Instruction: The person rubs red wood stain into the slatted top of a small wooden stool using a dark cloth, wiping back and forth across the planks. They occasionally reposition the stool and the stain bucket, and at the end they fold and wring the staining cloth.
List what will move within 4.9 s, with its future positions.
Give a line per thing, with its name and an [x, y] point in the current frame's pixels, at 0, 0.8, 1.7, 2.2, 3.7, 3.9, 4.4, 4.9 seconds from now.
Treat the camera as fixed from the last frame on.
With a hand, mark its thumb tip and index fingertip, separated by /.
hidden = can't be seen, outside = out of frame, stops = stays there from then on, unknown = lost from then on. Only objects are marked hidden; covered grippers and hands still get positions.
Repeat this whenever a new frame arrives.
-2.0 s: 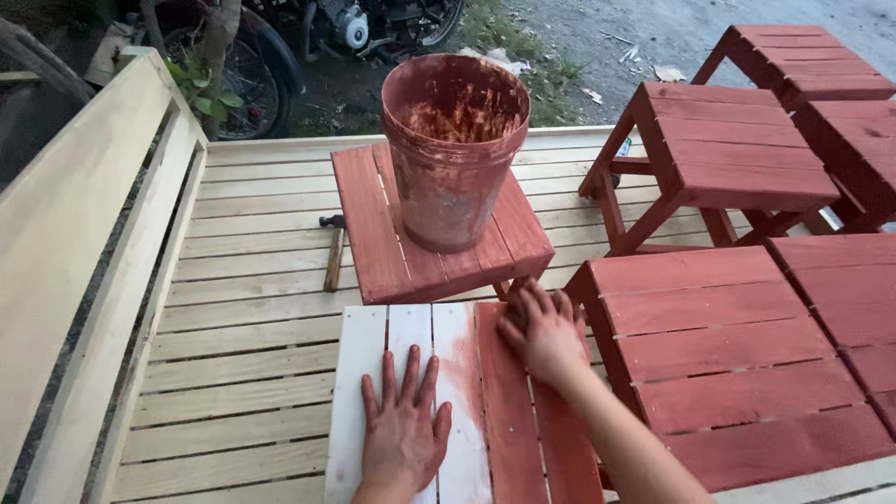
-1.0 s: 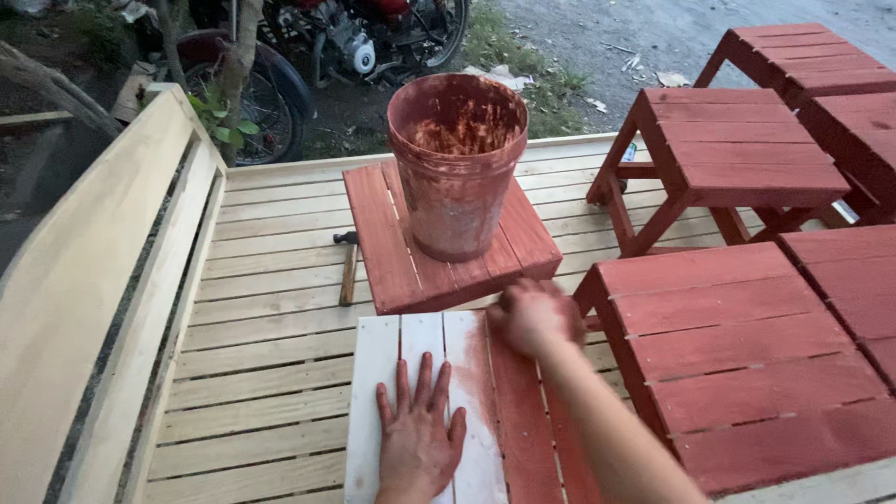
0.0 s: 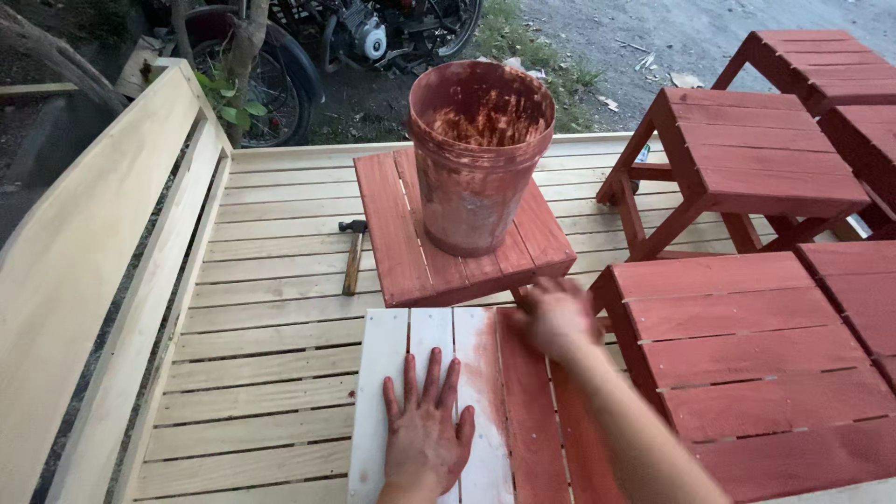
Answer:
dark stain-soaked cloth: [532, 302] [546, 309] [582, 463] [559, 328] [542, 442] [522, 355] [514, 350] outside
left hand: [472, 403]/[452, 356] [469, 411]/[451, 360] [465, 401]/[448, 355] [467, 410]/[450, 357] [470, 438]/[452, 382] [469, 446]/[451, 386] [461, 434]/[443, 377] [463, 455]/[440, 401]
right hand: [506, 316]/[523, 287] [527, 326]/[540, 300] [564, 503]/[577, 432] [534, 341]/[556, 304] [511, 469]/[528, 419] [498, 368]/[513, 319] [491, 359]/[509, 324] outside

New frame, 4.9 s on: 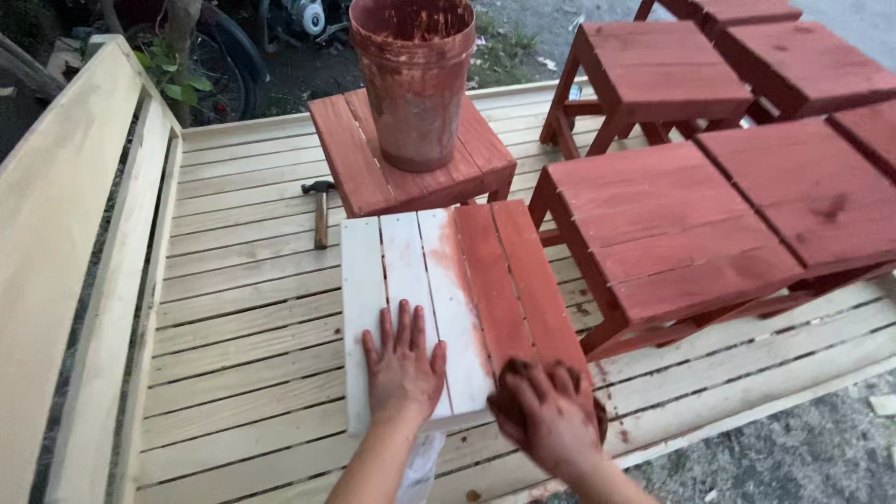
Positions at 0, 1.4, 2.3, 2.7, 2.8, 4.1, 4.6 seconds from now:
dark stain-soaked cloth: [529, 396] [496, 293] [484, 291] [519, 379] [545, 369] [568, 363] [511, 386]
left hand: [439, 344]/[414, 307] [445, 326]/[430, 282] [438, 322]/[425, 283] [431, 336]/[412, 295] [419, 353]/[399, 310] [403, 358]/[387, 316] [397, 357]/[383, 316]
right hand: [499, 419]/[507, 378] [470, 300]/[488, 272] [455, 307]/[473, 278] [486, 404]/[501, 366] [518, 378]/[534, 354] [545, 377]/[562, 350] [487, 408]/[494, 377]

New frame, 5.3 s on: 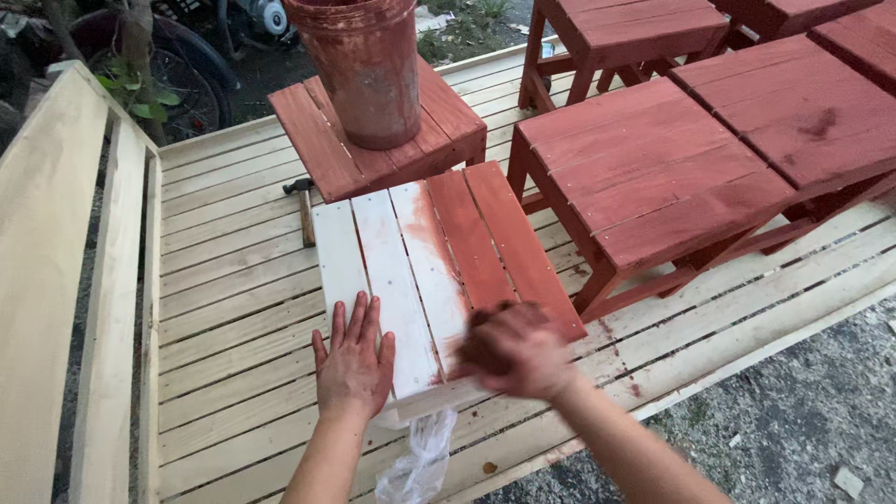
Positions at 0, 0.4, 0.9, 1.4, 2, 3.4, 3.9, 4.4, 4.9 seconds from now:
dark stain-soaked cloth: [490, 346] [531, 326] [556, 311] [524, 283] [482, 166] [534, 263] [483, 170] [469, 202] [502, 324]
left hand: [389, 336]/[371, 298] [398, 334]/[377, 295] [390, 335]/[372, 297] [428, 285]/[400, 253] [435, 287]/[402, 250] [431, 279]/[401, 243] [435, 288]/[402, 249] [429, 285]/[402, 247] [411, 281]/[391, 248]
right hand: [473, 368]/[478, 333] [511, 344]/[507, 322] [538, 327]/[551, 303] [498, 303]/[514, 270] [455, 174]/[480, 153] [515, 276]/[530, 244] [462, 169]/[485, 155] [455, 226]/[466, 193] [488, 363]/[490, 315]

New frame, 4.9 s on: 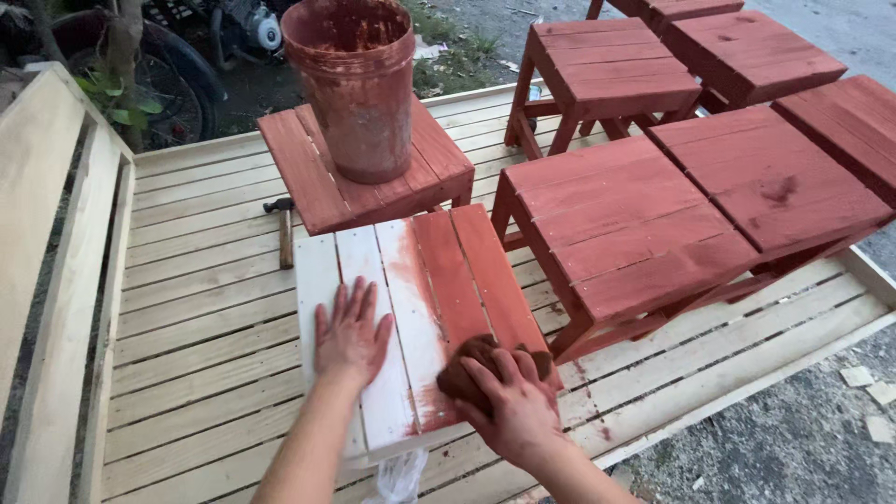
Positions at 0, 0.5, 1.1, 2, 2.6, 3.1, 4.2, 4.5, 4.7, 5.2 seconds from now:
dark stain-soaked cloth: [479, 368] [442, 296] [420, 224] [435, 316] [457, 350] [446, 262] [481, 325] [485, 326] [487, 320] [492, 349]
left hand: [390, 316]/[371, 282] [373, 331]/[347, 295] [373, 330]/[348, 292] [368, 323]/[337, 296] [364, 316]/[335, 290] [369, 318]/[340, 292] [370, 317]/[342, 291] [368, 315]/[341, 290] [371, 315]/[343, 289] [367, 308]/[342, 288]
right hand: [462, 408]/[467, 359] [420, 311]/[441, 287] [392, 234]/[411, 214] [412, 323]/[436, 314] [429, 365]/[447, 332] [421, 268]/[441, 252] [451, 327]/[460, 312] [459, 334]/[461, 317] [459, 326]/[468, 310] [466, 382]/[456, 354]

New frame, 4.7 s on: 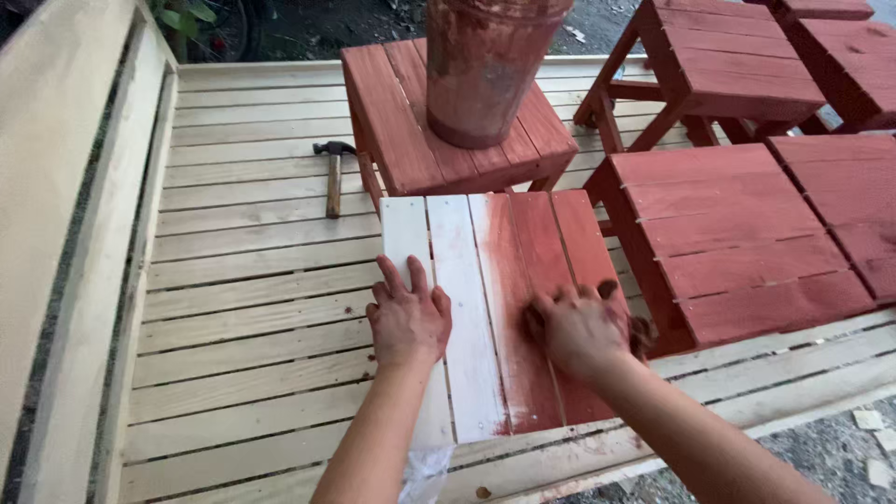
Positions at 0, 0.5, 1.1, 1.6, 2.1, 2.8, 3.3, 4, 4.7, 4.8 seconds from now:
dark stain-soaked cloth: [560, 319] [569, 353] [499, 193] [486, 300] [509, 386] [484, 187] [505, 296] [504, 297] [490, 213] [494, 244]
left hand: [436, 292]/[407, 258] [432, 283]/[406, 257] [423, 268]/[394, 236] [419, 260]/[392, 230] [425, 273]/[402, 242] [428, 290]/[398, 258] [427, 275]/[401, 245] [432, 288]/[405, 255] [428, 284]/[402, 254] [427, 280]/[403, 250]
right hand: [531, 321]/[538, 303] [535, 382]/[529, 351] [468, 200]/[480, 185] [459, 302]/[474, 282] [488, 424]/[490, 379] [463, 198]/[475, 168] [484, 318]/[492, 282] [482, 306]/[490, 284] [465, 220]/[474, 201] [471, 259]/[479, 238]

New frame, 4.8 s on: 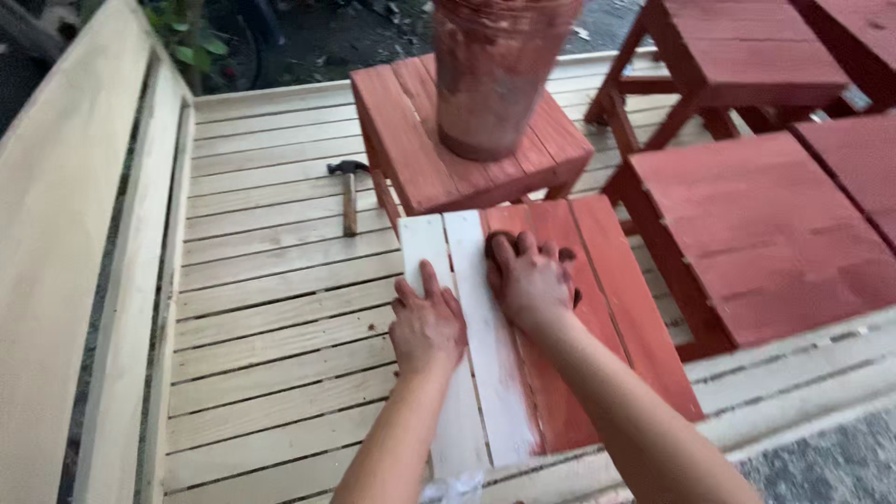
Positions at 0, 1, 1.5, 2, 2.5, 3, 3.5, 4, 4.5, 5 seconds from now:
dark stain-soaked cloth: [512, 252] [506, 235] [504, 235] [554, 400] [507, 243] [502, 223] [562, 410] [528, 246] [508, 223] [514, 412]
left hand: [448, 293]/[421, 264] [456, 305]/[423, 272] [448, 298]/[417, 264] [448, 293]/[420, 258] [455, 306]/[423, 272] [451, 302]/[420, 266] [451, 293]/[422, 258] [456, 309]/[425, 275] [452, 301]/[424, 267] [425, 281]/[399, 255]
right hand: [491, 269]/[497, 246] [487, 245]/[489, 224] [482, 255]/[486, 230] [530, 427]/[528, 393] [487, 255]/[492, 236] [479, 236]/[486, 211] [537, 440]/[541, 400] [508, 257]/[516, 237] [483, 235]/[493, 213] [492, 432]/[495, 403]

